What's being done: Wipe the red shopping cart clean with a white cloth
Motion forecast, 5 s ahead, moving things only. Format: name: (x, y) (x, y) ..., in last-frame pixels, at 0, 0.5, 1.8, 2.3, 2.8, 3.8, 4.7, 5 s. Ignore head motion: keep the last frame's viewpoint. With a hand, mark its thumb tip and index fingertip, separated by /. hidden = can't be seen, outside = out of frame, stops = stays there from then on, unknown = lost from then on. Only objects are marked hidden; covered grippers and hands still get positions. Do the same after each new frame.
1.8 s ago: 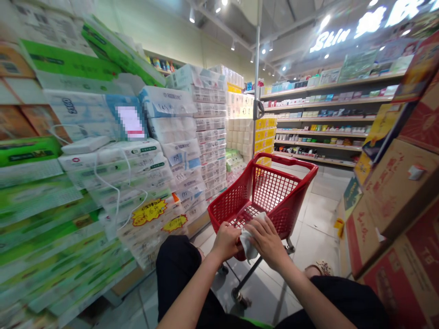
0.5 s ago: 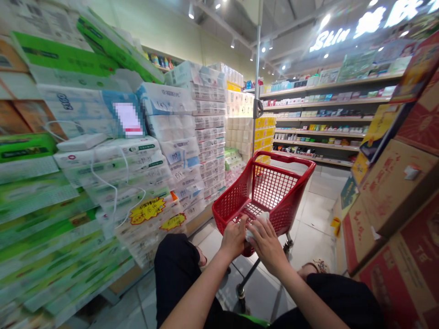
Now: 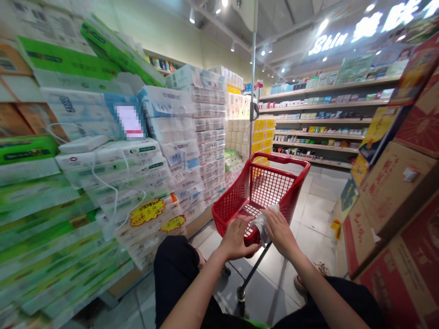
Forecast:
white cloth: (265, 222) (261, 229) (234, 235) (249, 237) (251, 242) (250, 238) (237, 204) (240, 216)
left hand: (259, 246)/(255, 219) (265, 227)/(259, 214) (238, 233)/(240, 229) (251, 236)/(250, 231) (253, 244)/(256, 237) (251, 235)/(256, 230) (241, 212)/(247, 209) (255, 234)/(261, 230)
right hand: (266, 223)/(261, 211) (269, 215)/(262, 207) (263, 223)/(261, 229) (256, 235)/(257, 237) (274, 237)/(269, 237) (274, 239)/(270, 241) (264, 249)/(268, 254) (264, 247)/(265, 251)

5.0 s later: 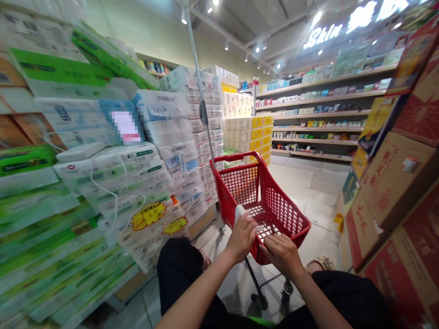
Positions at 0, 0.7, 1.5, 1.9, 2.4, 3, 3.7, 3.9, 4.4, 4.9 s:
white cloth: (240, 215) (236, 211) (235, 212) (238, 217) (241, 225) (238, 216) (236, 206) (243, 226) (233, 204) (247, 225)
left hand: (255, 232)/(261, 228) (246, 233)/(253, 222) (238, 231)/(241, 214) (241, 233)/(244, 217) (243, 246)/(245, 227) (241, 237)/(243, 220) (238, 220)/(241, 208) (246, 248)/(248, 228) (235, 212)/(238, 202) (252, 246)/(257, 227)
right hand: (264, 244)/(267, 248) (266, 229)/(270, 227) (257, 233)/(260, 228) (260, 235)/(264, 230) (264, 237)/(267, 232) (266, 237)/(267, 233) (265, 238)/(267, 234) (265, 238)/(268, 233) (264, 238)/(266, 234) (270, 237)/(272, 231)

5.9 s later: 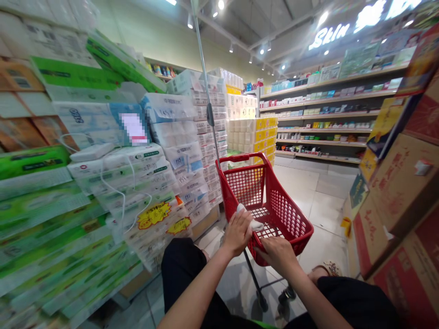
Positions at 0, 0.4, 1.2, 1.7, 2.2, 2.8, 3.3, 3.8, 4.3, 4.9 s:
red shopping cart: (261, 205) (258, 203) (260, 203) (259, 203) (259, 202) (258, 201) (254, 198) (251, 199) (251, 200) (254, 201)
white cloth: (248, 218) (245, 213) (251, 222) (240, 205) (248, 218) (251, 224) (240, 211) (242, 231) (235, 226) (233, 229)
left hand: (250, 227)/(254, 217) (248, 223)/(253, 215) (255, 236)/(259, 224) (244, 212)/(248, 206) (248, 226)/(254, 217) (253, 238)/(259, 227) (247, 225)/(249, 216) (266, 247)/(259, 223) (237, 245)/(246, 221) (247, 249)/(245, 224)
right hand: (257, 245)/(262, 247) (257, 242)/(263, 245) (259, 242)/(264, 246) (257, 240)/(262, 243) (256, 240)/(262, 243) (255, 244)/(258, 238) (272, 233)/(279, 230) (264, 233)/(268, 233) (257, 234)/(263, 232) (252, 243)/(252, 225)

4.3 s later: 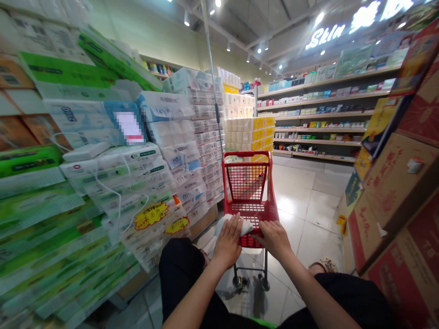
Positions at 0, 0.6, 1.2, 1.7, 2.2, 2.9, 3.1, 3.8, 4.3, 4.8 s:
white cloth: (233, 226) (231, 228) (236, 237) (260, 244) (261, 240) (267, 229) (264, 232) (260, 231) (264, 214) (265, 217)
left hand: (236, 244)/(244, 220) (246, 248)/(243, 223) (228, 226)/(234, 213) (232, 228)/(237, 221) (250, 230)/(252, 217) (251, 231)/(247, 236) (247, 231)/(244, 237) (250, 238)/(242, 240) (252, 240)/(243, 241) (253, 240)/(245, 243)
right hand: (255, 233)/(261, 230) (250, 242)/(250, 224) (243, 230)/(238, 225) (267, 242)/(258, 232) (258, 245)/(252, 233) (262, 227)/(260, 221) (260, 232)/(259, 230) (261, 234)/(257, 230) (265, 212)/(260, 206) (267, 214)/(262, 207)

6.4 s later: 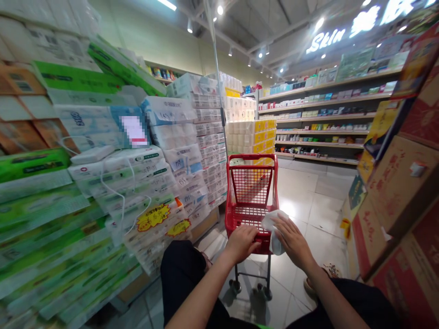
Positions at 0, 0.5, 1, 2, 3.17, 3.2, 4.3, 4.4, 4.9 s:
white cloth: (274, 229) (270, 233) (282, 227) (277, 231) (275, 238) (277, 237) (267, 247) (268, 246) (286, 243)
left hand: (261, 245)/(259, 236) (252, 239)/(252, 236) (254, 239)/(252, 236) (254, 239)/(251, 236) (255, 238)/(254, 236) (256, 239)/(254, 236) (265, 240)/(261, 229) (265, 238)/(264, 229) (256, 227)/(260, 213)
right hand: (277, 234)/(270, 225) (263, 235)/(257, 227) (284, 232)/(278, 226) (274, 235)/(269, 225) (276, 236)/(271, 224) (279, 235)/(275, 223) (269, 237)/(267, 234) (266, 238)/(266, 235) (285, 237)/(284, 232)

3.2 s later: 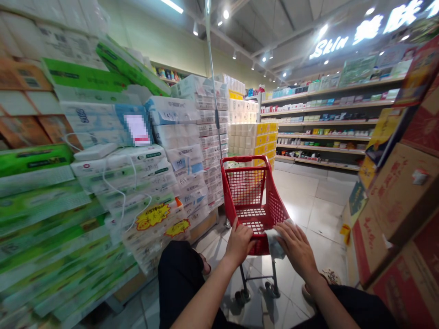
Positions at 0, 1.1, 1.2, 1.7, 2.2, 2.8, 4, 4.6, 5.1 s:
red shopping cart: (254, 204) (257, 205) (256, 204) (251, 206) (248, 207) (245, 207) (243, 206) (243, 205) (251, 204)
white cloth: (276, 240) (266, 250) (267, 250) (286, 247) (273, 231) (291, 241) (275, 229) (272, 233) (270, 235)
left hand: (255, 241)/(253, 239) (264, 243)/(260, 232) (264, 241)/(263, 232) (255, 229)/(259, 216) (255, 234)/(262, 214) (258, 235)/(264, 213) (258, 236)/(262, 211) (252, 231)/(260, 210) (254, 221)/(259, 211)
right hand: (279, 239)/(274, 227) (268, 240)/(266, 237) (266, 241)/(265, 238) (285, 241)/(283, 235) (266, 227)/(268, 222) (293, 240)/(289, 229) (264, 239)/(273, 219) (273, 232)/(274, 224) (272, 234)/(271, 225)

